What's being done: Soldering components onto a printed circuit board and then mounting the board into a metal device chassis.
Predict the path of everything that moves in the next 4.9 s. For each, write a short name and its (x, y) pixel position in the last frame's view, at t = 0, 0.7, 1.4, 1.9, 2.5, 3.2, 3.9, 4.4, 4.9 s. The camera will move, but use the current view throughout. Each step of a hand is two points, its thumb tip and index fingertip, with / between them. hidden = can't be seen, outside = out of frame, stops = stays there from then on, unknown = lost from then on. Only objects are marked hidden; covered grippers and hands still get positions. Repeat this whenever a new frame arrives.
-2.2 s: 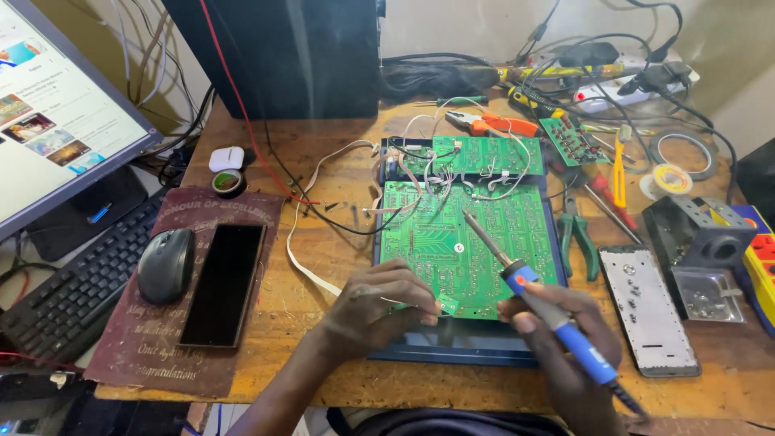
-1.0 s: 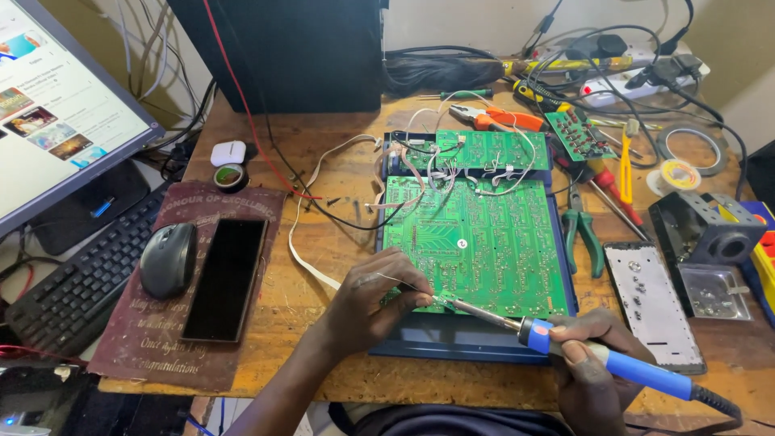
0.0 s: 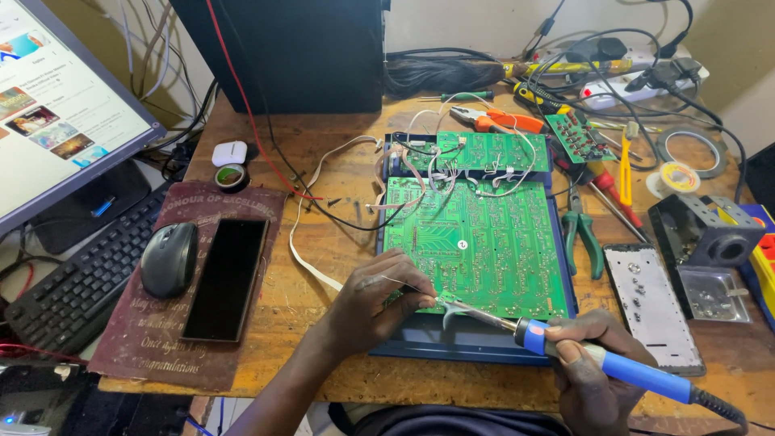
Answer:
blue soldering iron: (572, 348) (583, 346) (571, 345) (586, 345) stops
left hand: (433, 295)/(430, 296) (435, 295)/(432, 296) (436, 296)/(433, 296) (437, 297)/(434, 298) (445, 299)/(446, 300) (446, 296)/(447, 297) (447, 299)/(448, 299) stops
right hand: (567, 345)/(555, 336) (581, 345)/(571, 333) (567, 340)/(558, 332) (587, 343)/(574, 333) (583, 344)/(571, 334) stops

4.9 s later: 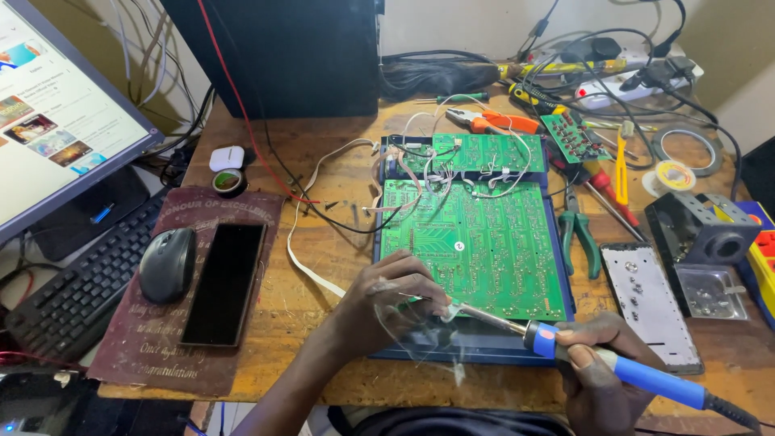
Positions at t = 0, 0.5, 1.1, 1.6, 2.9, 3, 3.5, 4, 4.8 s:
blue soldering iron: (579, 351) (595, 350) (596, 340) (498, 291) (550, 301) (551, 301) (478, 256) (468, 266) (474, 263)
small green circuit board with black jack: (448, 310) (448, 310) (448, 310) (448, 310) (446, 295) (444, 286) (428, 261) (423, 263) (419, 265)
thin solder wire: (403, 294) (404, 294) hidden hidden (342, 245) stops
left hand: (445, 305)/(443, 305) (444, 305)/(445, 302) (430, 289)/(421, 283) (409, 257)/(406, 253) (448, 306)/(450, 289) (447, 298)/(447, 277) (421, 264)/(409, 255) (418, 269)/(408, 267) (418, 274)/(399, 227)
right hand: (579, 349)/(565, 340) (596, 352)/(583, 341) (603, 342)/(587, 329) (457, 328)/(483, 274) (524, 318)/(536, 283) (522, 317)/(535, 282) (439, 280)/(462, 235) (430, 279)/(451, 250) (434, 281)/(460, 249)

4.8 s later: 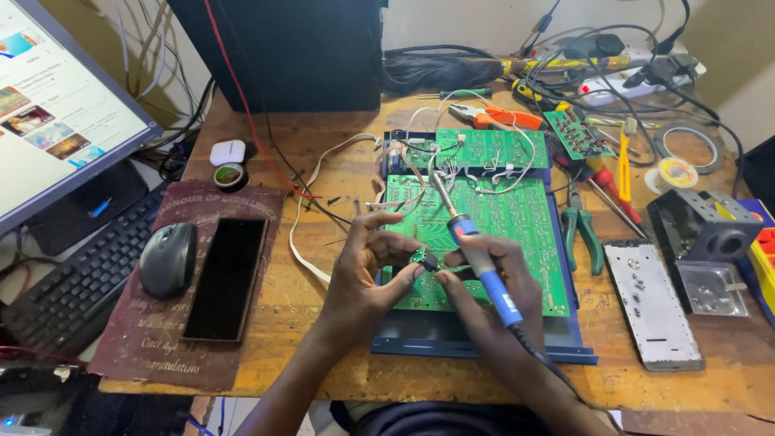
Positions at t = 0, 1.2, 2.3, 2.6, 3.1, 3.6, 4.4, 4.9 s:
blue soldering iron: (480, 258) (501, 252) (564, 317) (552, 313) (550, 311) (551, 311) (551, 311) (558, 306)
left hand: (422, 269)/(403, 221) (419, 266)/(423, 253) (443, 269)/(430, 256) stops
right hand: (439, 276)/(465, 244) (467, 268)/(486, 233) (559, 320)/(554, 317) (548, 313)/(539, 309) (547, 310)/(536, 306) (548, 306)/(536, 301) (546, 306)/(536, 303) (557, 305)/(546, 300)

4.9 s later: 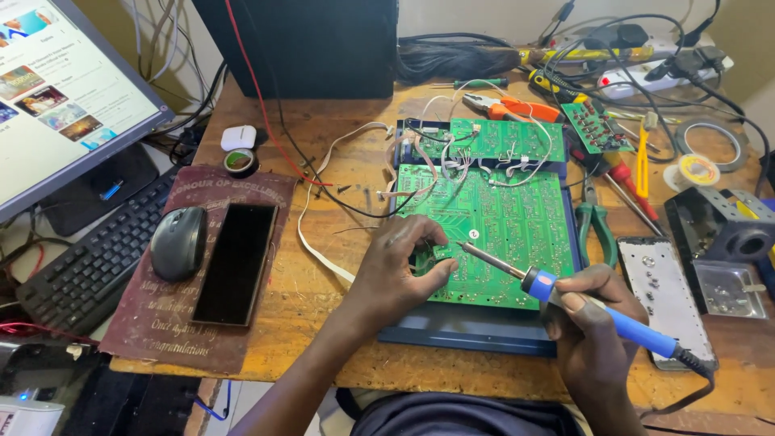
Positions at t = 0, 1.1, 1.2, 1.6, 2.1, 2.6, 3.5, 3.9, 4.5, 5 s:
blue soldering iron: (573, 302) (567, 300) (566, 300) (569, 300) (575, 300) (571, 288) (564, 282) (560, 288) (568, 286) (559, 288)
right hand: (572, 301)/(560, 295) (566, 300)/(553, 294) (566, 300)/(554, 295) (568, 300)/(555, 295) (577, 299)/(561, 293) (574, 287)/(559, 283) (563, 278)/(551, 277) (559, 289)/(546, 283) (568, 285)/(554, 283) (559, 287)/(545, 284)

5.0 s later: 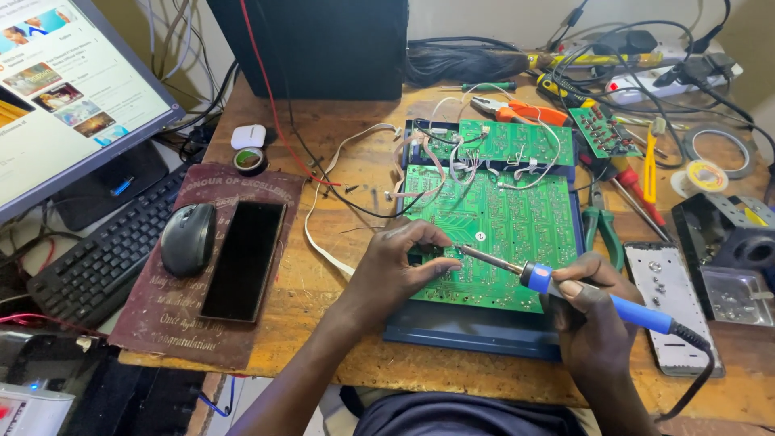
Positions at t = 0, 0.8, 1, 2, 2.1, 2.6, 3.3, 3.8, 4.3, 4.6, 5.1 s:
blue soldering iron: (568, 289) (568, 294) (571, 294) (617, 291) (618, 292) (666, 296) (714, 300) (758, 310) outside outside outside
small green circuit board with black jack: (451, 253) (451, 253) (450, 253) (448, 250) (448, 249) (448, 253) (453, 251) (457, 252) (463, 248) (473, 252) (477, 255)
left hand: (459, 267)/(448, 250) (459, 267)/(448, 250) (459, 266)/(450, 251) (459, 265)/(428, 233) (457, 263)/(428, 233) (457, 267)/(429, 222) (455, 263)/(432, 217) (457, 264)/(436, 216) (463, 262)/(452, 215) (471, 267)/(466, 222) (477, 266)/(485, 222)
right hand: (568, 288)/(553, 285) (567, 293)/(553, 290) (572, 293)/(558, 288) (621, 295)/(613, 286) (623, 295)/(615, 287) (667, 295)/(666, 289) (715, 302)/(714, 294) (762, 306)/(762, 304) outside outside outside

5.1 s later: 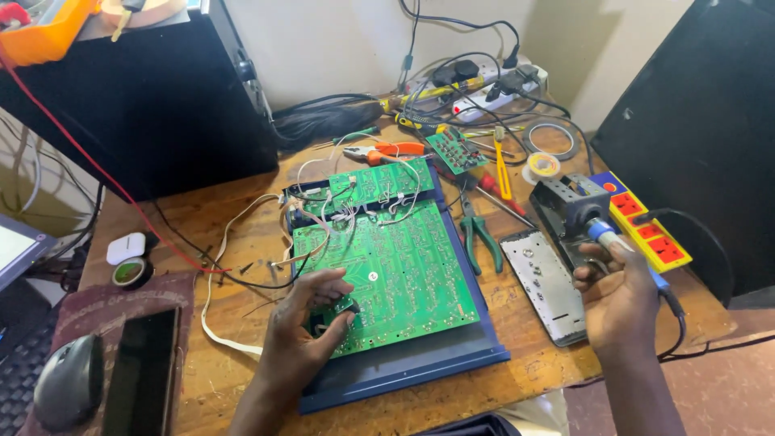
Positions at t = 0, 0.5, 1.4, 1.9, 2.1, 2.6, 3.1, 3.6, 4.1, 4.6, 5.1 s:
small green circuit board with black jack: (346, 306) (346, 306) (305, 310) (308, 316) (307, 318) (300, 316) (300, 314) (309, 315) (297, 331) (285, 335) (289, 333)
left hand: (352, 316)/(344, 275) (354, 316)/(342, 292) (318, 312)/(300, 302) (324, 327)/(304, 302) (320, 331)/(302, 301) (306, 320)/(296, 298) (304, 323)/(293, 303) (259, 334)/(261, 312) (270, 339)/(270, 317) (261, 329)/(267, 307) (270, 326)/(270, 304)
right hand: (617, 246)/(612, 236) (553, 251)/(537, 243) (301, 318)/(300, 296) (306, 315)/(305, 300) (308, 314)/(305, 298) (299, 325)/(297, 295) (302, 325)/(296, 295) (322, 332)/(307, 304) (307, 347)/(297, 326) (292, 344)/(279, 326) (292, 343)/(284, 323)

